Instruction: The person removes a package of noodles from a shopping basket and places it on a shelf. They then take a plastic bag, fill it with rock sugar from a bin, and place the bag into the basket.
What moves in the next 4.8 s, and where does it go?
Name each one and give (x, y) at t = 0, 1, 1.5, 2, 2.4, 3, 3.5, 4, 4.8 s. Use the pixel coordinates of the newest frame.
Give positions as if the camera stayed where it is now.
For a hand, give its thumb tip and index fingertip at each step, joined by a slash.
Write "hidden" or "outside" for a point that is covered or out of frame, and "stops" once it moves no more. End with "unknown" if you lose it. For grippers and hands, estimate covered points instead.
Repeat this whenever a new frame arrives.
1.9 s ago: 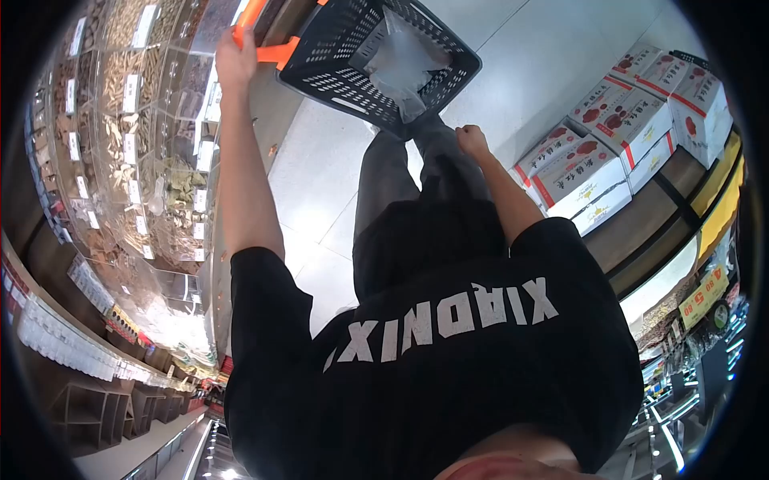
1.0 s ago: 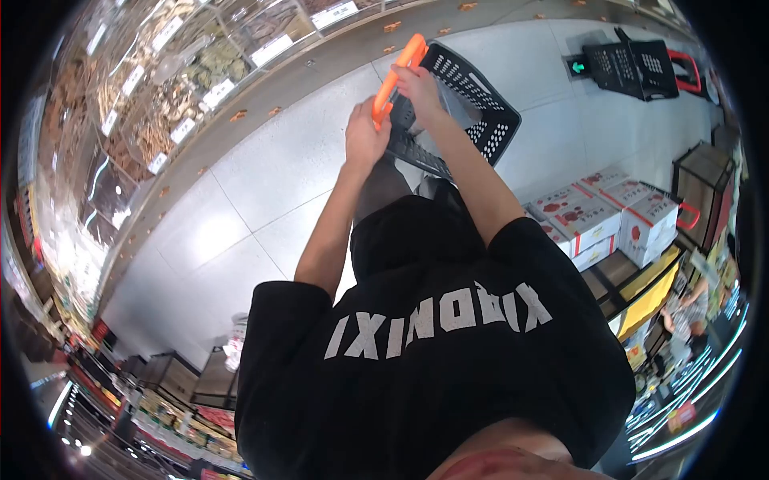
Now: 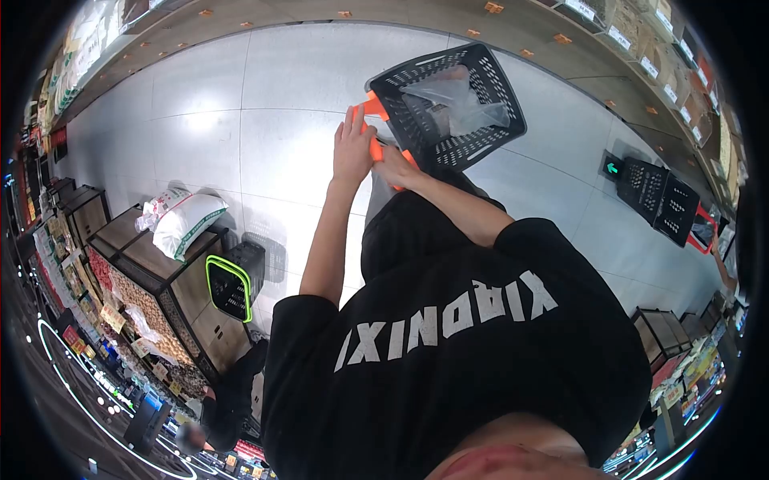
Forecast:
black shopping basket with orange handle: (445, 108) (358, 82) (305, 64) (249, 55) (212, 48) (167, 62) (144, 76) (129, 80) (112, 84)
left hand: (369, 147)/(373, 129) (396, 172)/(390, 172) (385, 110)/(384, 109) (316, 64)/(316, 65) (261, 52)/(259, 56) (195, 66)/(198, 70) (166, 75)/(170, 78) (146, 79)/(149, 82) (124, 86)/(127, 88)
right hand: (371, 163)/(375, 161) (402, 169)/(406, 159) (390, 94)/(394, 89) (323, 49)/(326, 46) (263, 40)/(265, 37) (195, 54)/(198, 52) (168, 63)/(172, 60) (144, 70)/(149, 66) (124, 77)/(127, 75)

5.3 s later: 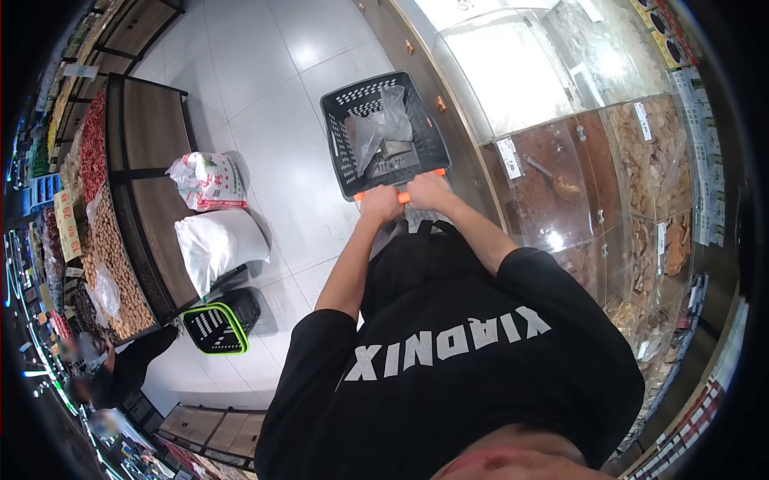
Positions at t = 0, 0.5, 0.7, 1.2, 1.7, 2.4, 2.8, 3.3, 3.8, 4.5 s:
black shopping basket with orange handle: (384, 134) (362, 92) (356, 75) (349, 36) (342, 14) outside outside outside outside outside
left hand: (399, 203)/(395, 202) (383, 149)/(377, 149) (375, 129)/(370, 130) (358, 85)/(354, 89) (347, 56)/(343, 58) (329, 15)/(326, 19) outside/(317, 1) outside outside outside
right hand: (415, 201)/(419, 196) (397, 149)/(402, 146) (391, 128)/(395, 126) (373, 83)/(377, 83) (360, 52)/(364, 51) (342, 13)/(347, 12) outside outside outside outside

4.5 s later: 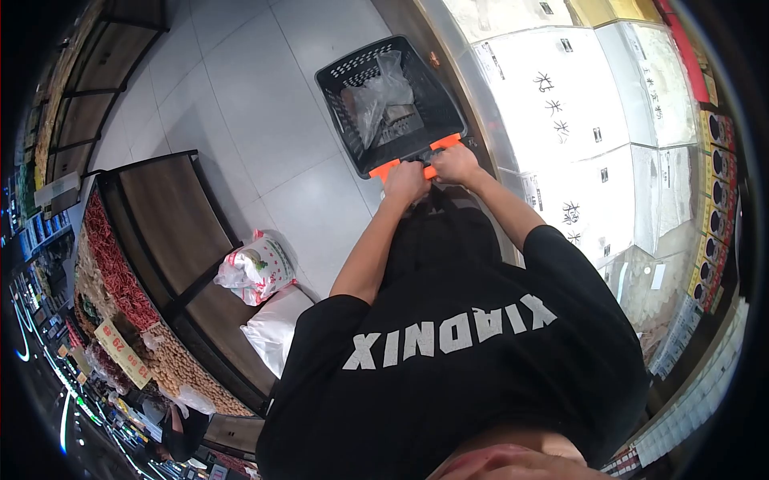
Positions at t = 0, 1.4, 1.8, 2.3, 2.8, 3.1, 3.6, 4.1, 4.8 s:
black shopping basket with orange handle: (389, 107) (337, 19) (326, 2) (313, 4) (305, 14) (313, 12) (320, 11) (323, 12) (329, 14)
left hand: (426, 180)/(417, 176) (340, 20)/(336, 21) outside outside outside outside outside (254, 52)/(253, 58) (266, 37)/(268, 41)
right hand: (440, 177)/(443, 168) (357, 9)/outside outside outside outside outside outside outside outside

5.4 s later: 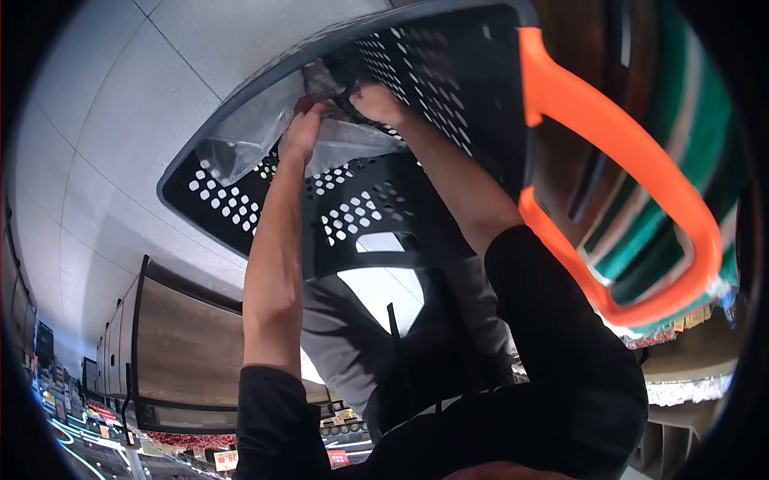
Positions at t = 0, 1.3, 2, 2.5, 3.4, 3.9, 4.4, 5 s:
gray noodle package with red label: (330, 94) (317, 110) (317, 133) (335, 162) outside outside (607, 444) (634, 390)
left hand: (320, 104)/(313, 95) (301, 132)/(300, 125) (301, 135)/(310, 135) (333, 186)/(331, 178) outside outside outside/(621, 467) (650, 428)/(661, 394)
right hand: (350, 97)/(355, 93) (335, 112)/(337, 115) (321, 144)/(324, 154) (336, 140)/(343, 144) outside outside (603, 432)/(616, 410) (633, 388)/(637, 364)

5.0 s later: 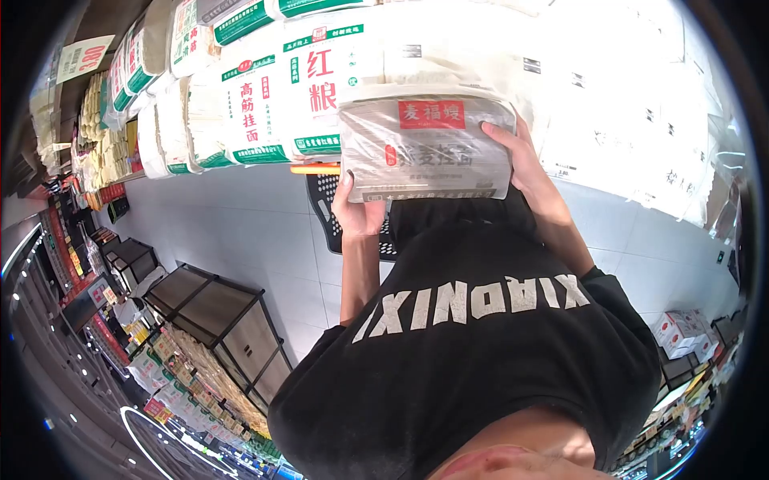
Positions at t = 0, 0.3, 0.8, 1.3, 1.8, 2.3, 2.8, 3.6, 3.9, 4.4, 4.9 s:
black shopping basket with orange handle: (336, 214) (336, 214) (336, 214) (336, 214) (336, 214) (361, 213) (392, 238) (415, 260) (436, 262) (455, 276) (466, 283)
gray noodle package with red label: (428, 144) (344, 79) outside outside outside outside hidden hidden hidden hidden hidden
left hand: (342, 175)/(355, 143) (268, 109)/(283, 89) outside outside (285, 69)/(264, 68) (325, 153)/(334, 148) (425, 210)/(426, 214) (462, 311)/(455, 307) (456, 331)/(450, 328) (415, 341)/(413, 340) (408, 330)/(408, 326)
right hand: (485, 122)/(481, 100) (377, 48)/(402, 24) outside outside (347, 70)/(346, 38) (463, 145)/(467, 123) (507, 239)/(508, 225) (478, 303)/(466, 295) (470, 330)/(470, 324) (426, 353)/(431, 344) (417, 341)/(423, 336)

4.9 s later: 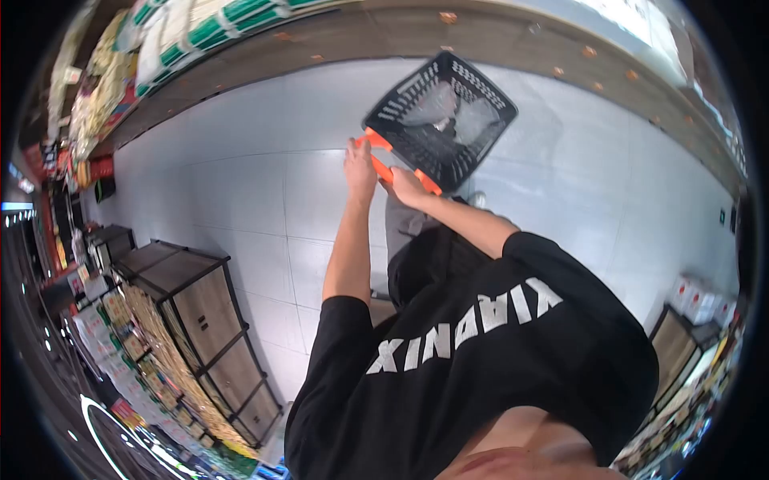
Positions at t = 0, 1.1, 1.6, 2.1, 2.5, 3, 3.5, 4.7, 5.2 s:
black shopping basket with orange handle: (441, 121) (503, 98) (550, 92) (588, 86) (608, 91) (638, 105) (660, 119) (686, 142) (697, 150)
left hand: (366, 160)/(366, 152) (425, 92)/(426, 90) (483, 76)/(480, 74) (541, 67)/(539, 68) (573, 69)/(572, 72) (607, 79)/(605, 79) (636, 97)/(634, 95) (681, 135)/(678, 129) (691, 125)/(689, 119)
right hand: (380, 180)/(389, 178) (434, 116)/(438, 117) (491, 99)/(497, 102) (547, 87)/(553, 95) (574, 90)/(580, 98) (611, 96)/(615, 105) (641, 113)/(644, 120) (685, 118)/(682, 124) (693, 114)/(691, 121)

